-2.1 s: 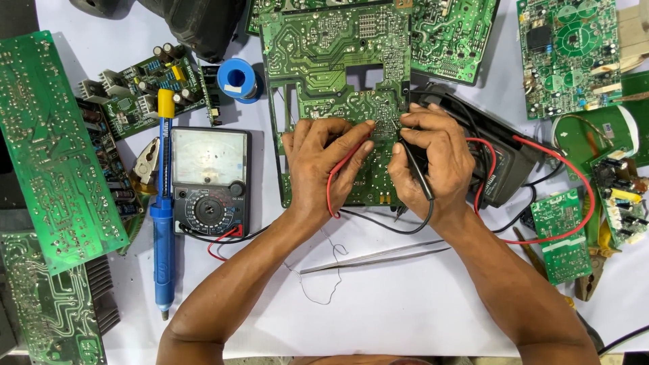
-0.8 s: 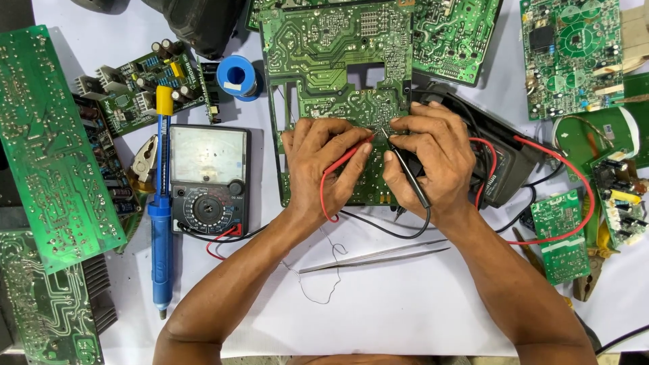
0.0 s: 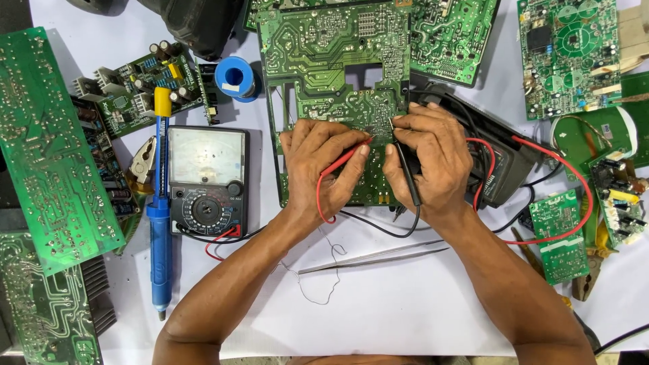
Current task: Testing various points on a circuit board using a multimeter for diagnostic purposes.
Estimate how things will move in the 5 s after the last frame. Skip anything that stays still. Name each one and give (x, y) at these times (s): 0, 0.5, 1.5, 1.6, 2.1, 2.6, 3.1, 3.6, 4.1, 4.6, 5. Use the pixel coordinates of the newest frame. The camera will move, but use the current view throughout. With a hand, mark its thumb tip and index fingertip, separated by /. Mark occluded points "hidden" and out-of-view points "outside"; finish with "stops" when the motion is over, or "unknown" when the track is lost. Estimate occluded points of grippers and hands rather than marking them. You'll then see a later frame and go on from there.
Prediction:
left hand: (368, 148)/(369, 137) (367, 149)/(369, 136) (364, 143)/(364, 126) (366, 144)/(365, 126) (364, 146)/(365, 127) (367, 144)/(368, 125) stops
right hand: (389, 141)/(394, 140) (384, 151)/(390, 150) (390, 143)/(395, 135) (385, 142)/(390, 135) (386, 142)/(389, 131) (381, 140)/(385, 127) (383, 140)/(389, 129) (383, 140)/(388, 130) (382, 138)/(387, 128) (383, 136)/(389, 125) (385, 138)/(393, 127)

